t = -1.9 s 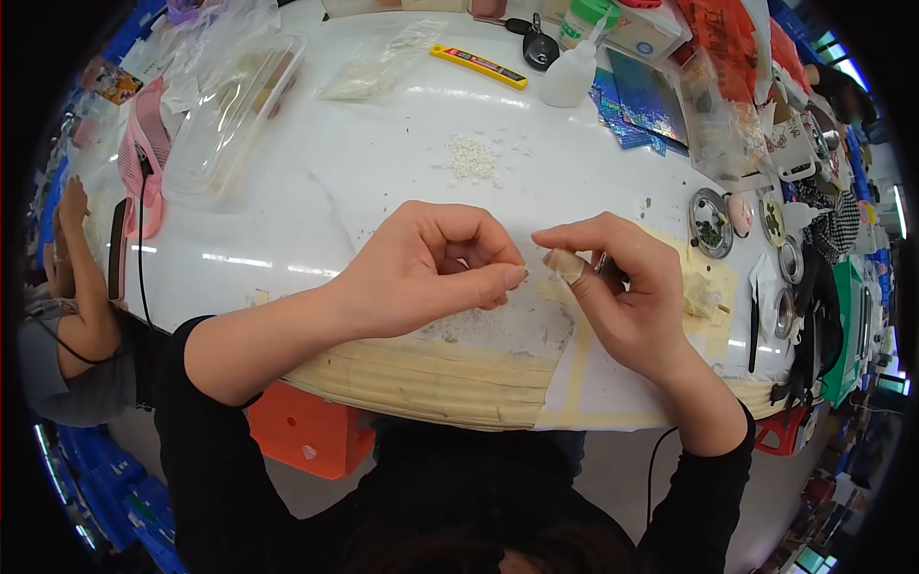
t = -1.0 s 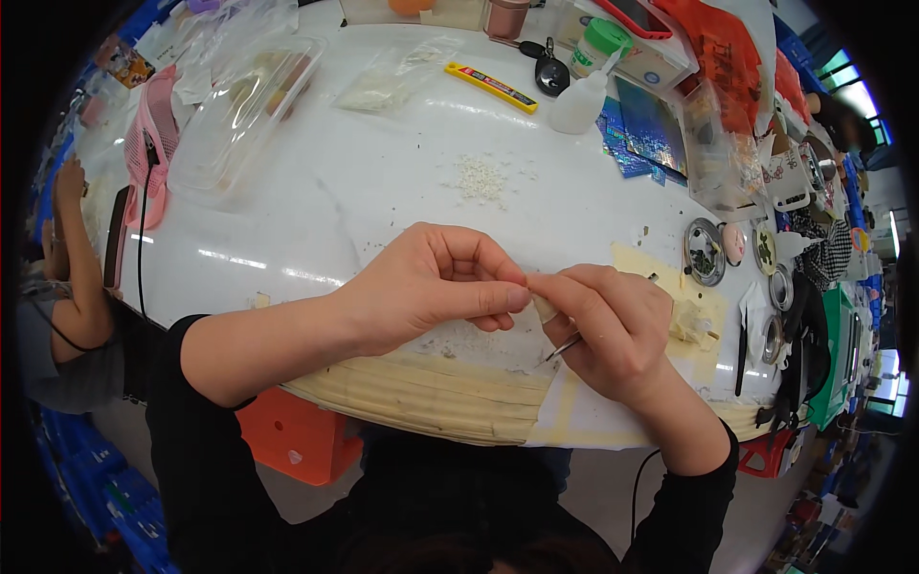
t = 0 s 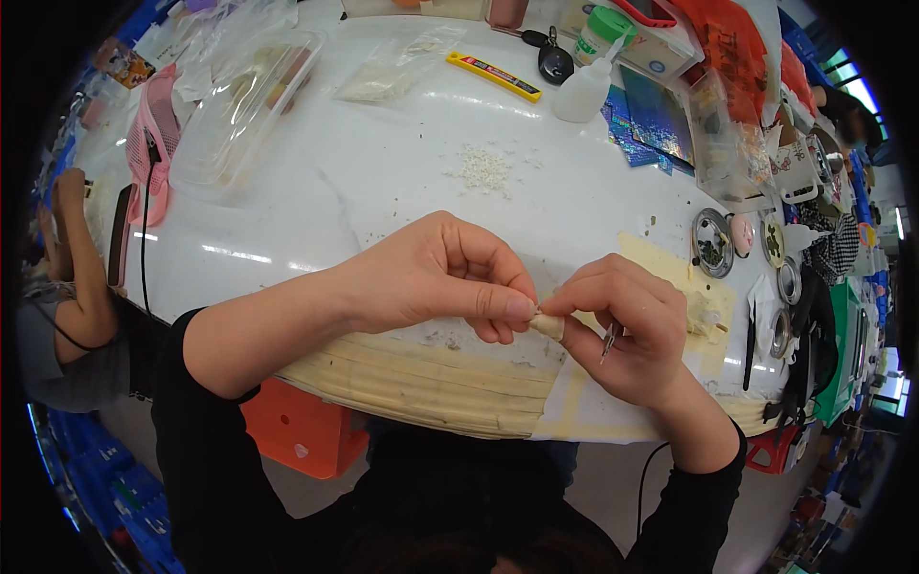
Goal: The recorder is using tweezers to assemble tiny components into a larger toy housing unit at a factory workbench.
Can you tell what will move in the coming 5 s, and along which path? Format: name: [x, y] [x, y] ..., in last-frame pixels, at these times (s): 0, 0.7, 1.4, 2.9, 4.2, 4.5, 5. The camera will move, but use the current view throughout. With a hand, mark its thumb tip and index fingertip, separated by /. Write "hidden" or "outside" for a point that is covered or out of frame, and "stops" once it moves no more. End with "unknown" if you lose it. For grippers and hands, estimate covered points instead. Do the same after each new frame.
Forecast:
silver craft knife with black grip: [610, 337] [569, 276] [558, 284] [560, 285] [548, 292] [547, 298] [590, 275]
tiny white plastic part: [537, 310] [529, 280] [527, 292] [526, 288] [522, 300] [524, 299] hidden
left hand: [521, 311]/[525, 305] [508, 288]/[510, 279] [501, 290]/[513, 285] [519, 285]/[510, 292] [498, 298]/[505, 295] [501, 305]/[503, 300] [507, 263]/[498, 265]
right hand: [563, 315]/[557, 305] [531, 305]/[573, 278] [536, 297]/[572, 290] [540, 304]/[578, 295] [538, 308]/[568, 297] [540, 313]/[567, 301] [571, 281]/[577, 267]

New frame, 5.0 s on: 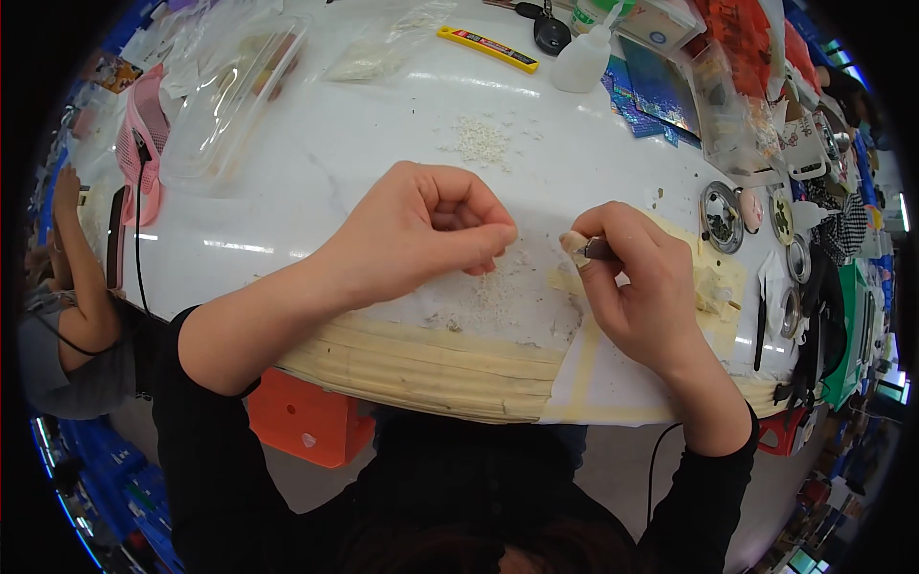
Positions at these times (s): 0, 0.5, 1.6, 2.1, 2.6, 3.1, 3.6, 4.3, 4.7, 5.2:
silver craft knife with black grip: [597, 250] [552, 264] [588, 266] [595, 294] [584, 252] [581, 296] [587, 286] [586, 277] [564, 251] [563, 253]
left hand: [509, 238]/[499, 241] [484, 150]/[479, 181] [523, 231]/[533, 237] [524, 252]/[523, 256] [518, 259]/[522, 252] [513, 255]/[515, 250] [512, 268]/[513, 263] [505, 268]/[517, 258] stops
right hand: [578, 257]/[583, 242] [553, 273]/[545, 257] [569, 264]/[563, 244] [572, 271]/[554, 242] [558, 275]/[561, 241] [572, 276]/[535, 239] [556, 284]/[551, 255] [554, 287]/[557, 262] [534, 272]/[578, 257] [536, 268]/[581, 258]

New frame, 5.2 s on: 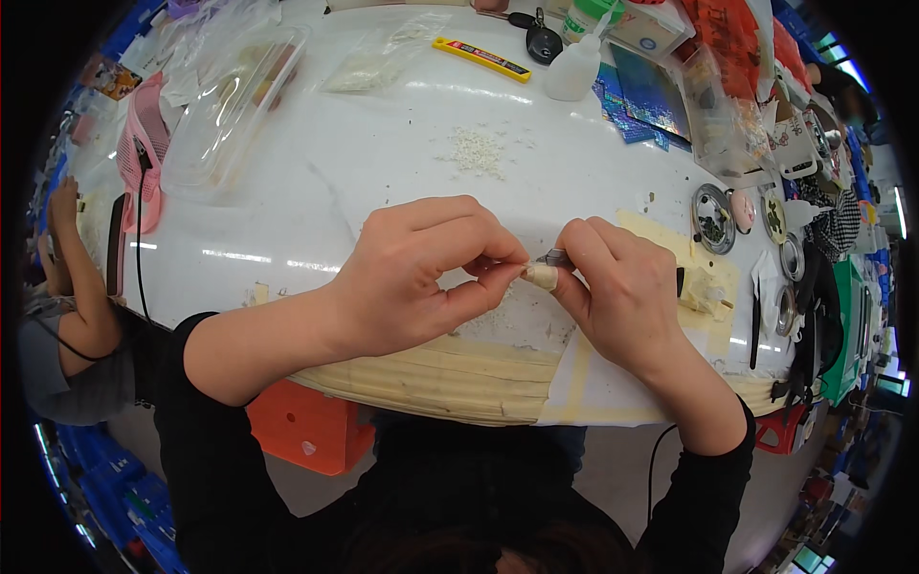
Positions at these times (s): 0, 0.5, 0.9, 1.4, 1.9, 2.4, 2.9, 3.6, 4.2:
silver craft knife with black grip: [557, 258] [554, 261] [552, 263] [582, 268] [586, 298] [567, 314] [607, 324] [610, 309] [589, 276]
tiny white plastic part: [526, 265] [526, 264] [526, 264] [527, 263] [523, 245] [518, 232] [523, 264] [529, 316] [527, 271]
left hand: [499, 270]/[510, 260] [497, 271]/[510, 259] [497, 271]/[512, 262] [516, 261]/[511, 267] [514, 247]/[508, 254] [508, 242]/[514, 246] [517, 311]/[522, 296] [516, 334]/[511, 321] [510, 284]/[504, 277]
right hand: [531, 273]/[575, 263] [538, 273]/[572, 264] [542, 277]/[570, 266] [550, 276]/[557, 251] [560, 273]/[561, 264] [557, 280]/[529, 237] [564, 310]/[526, 282] [565, 314]/[527, 295] [556, 289]/[544, 266]

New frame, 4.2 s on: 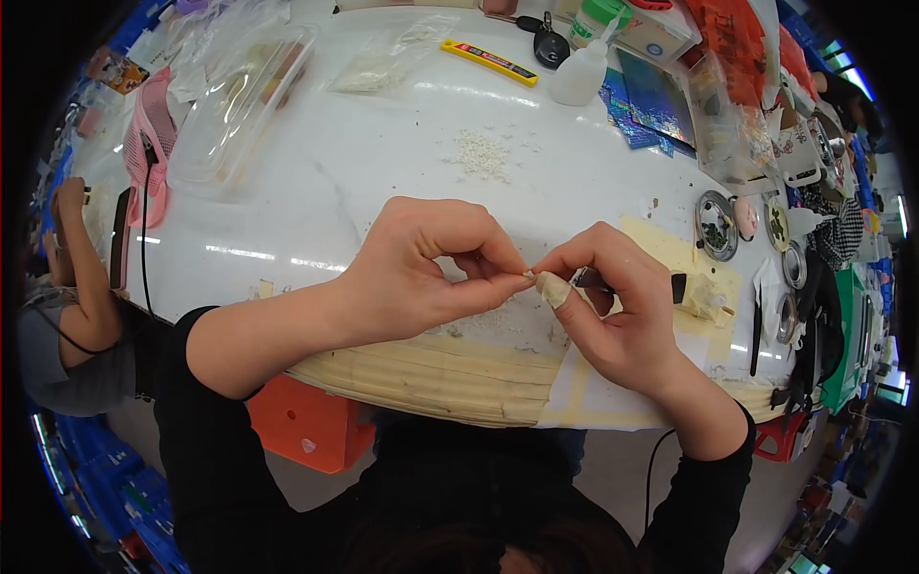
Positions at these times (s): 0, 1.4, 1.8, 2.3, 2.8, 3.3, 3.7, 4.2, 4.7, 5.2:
silver craft knife with black grip: [592, 280] [538, 305] [588, 280] [597, 292] [582, 311] [582, 295] [585, 296] [566, 275] [557, 277] [555, 279]
tiny white plastic part: hidden hidden [539, 281] [532, 255] [535, 263] [538, 270] [538, 269] [534, 267] [536, 278] [534, 280]
left hand: [514, 286]/[508, 279] [501, 235]/[516, 221] [527, 292]/[534, 288] [524, 264]/[529, 275] [518, 278]/[520, 279] [521, 284]/[522, 278] [516, 280]/[522, 275] [500, 277]/[520, 266] stops
right hand: [559, 293]/[547, 270] [559, 311]/[540, 295] [568, 290]/[553, 269] [581, 286]/[550, 259] [572, 290]/[539, 259] [554, 288]/[555, 265] [556, 288]/[557, 264] [537, 294]/[575, 273] stops

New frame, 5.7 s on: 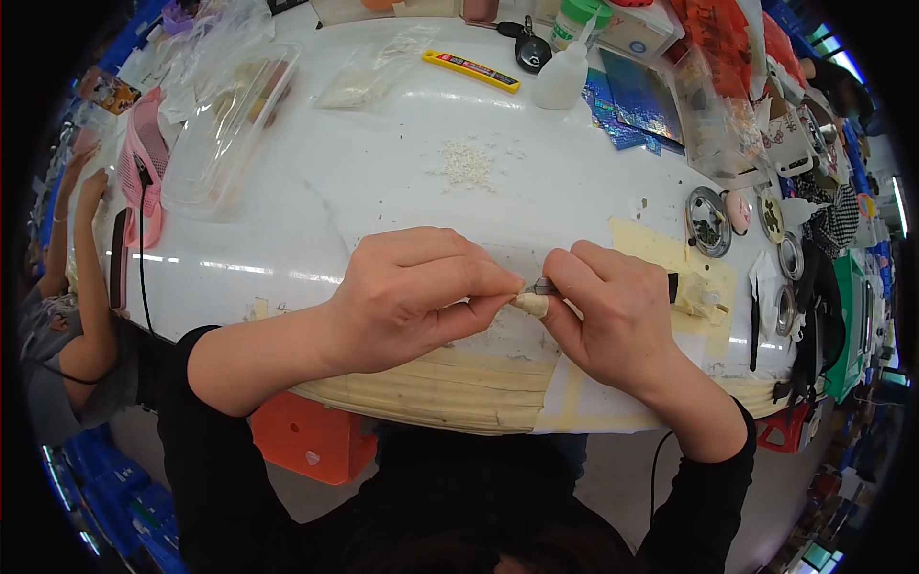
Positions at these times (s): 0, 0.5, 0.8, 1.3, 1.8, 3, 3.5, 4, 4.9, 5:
silver craft knife with black grip: [546, 287] [548, 284] [546, 282] [565, 280] [759, 280] [623, 352] stops
right hand: [535, 300]/[557, 287] [532, 300]/[563, 283] [532, 299]/[562, 285] [529, 302]/[575, 289] [744, 301]/[739, 289] [571, 373]/[568, 376] [545, 350]/[546, 351] [545, 349]/[546, 347] [526, 321]/[531, 312] [531, 323]/[535, 314]

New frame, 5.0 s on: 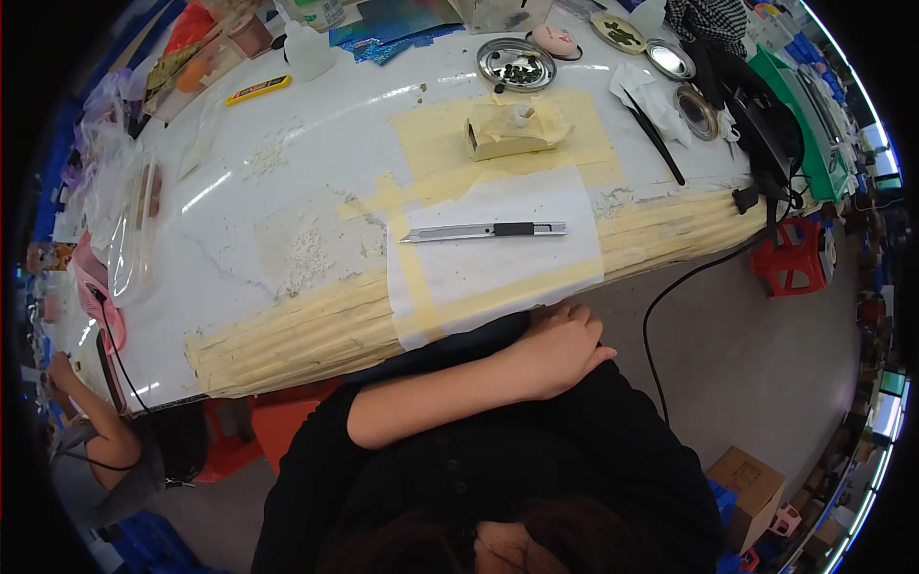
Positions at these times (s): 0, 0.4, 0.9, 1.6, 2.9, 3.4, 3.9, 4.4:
silver craft knife with black grip: [485, 231] [485, 231] [485, 231] [476, 229] [331, 135] [366, 153] [384, 162] [393, 175]
left hand: [608, 353]/[580, 338] [608, 345]/[572, 322] [455, 332]/[452, 300] [271, 394]/[274, 415] [302, 167]/[316, 160] [294, 180]/[304, 170] [300, 188]/[312, 151] [306, 193]/[315, 157]
right hand: [462, 265]/[466, 255] [474, 264]/[477, 253] [503, 274]/[503, 261] [500, 245]/[472, 224] [298, 164]/[305, 146] [351, 156]/[328, 152] [353, 177]/[328, 168] [367, 182]/[318, 172]

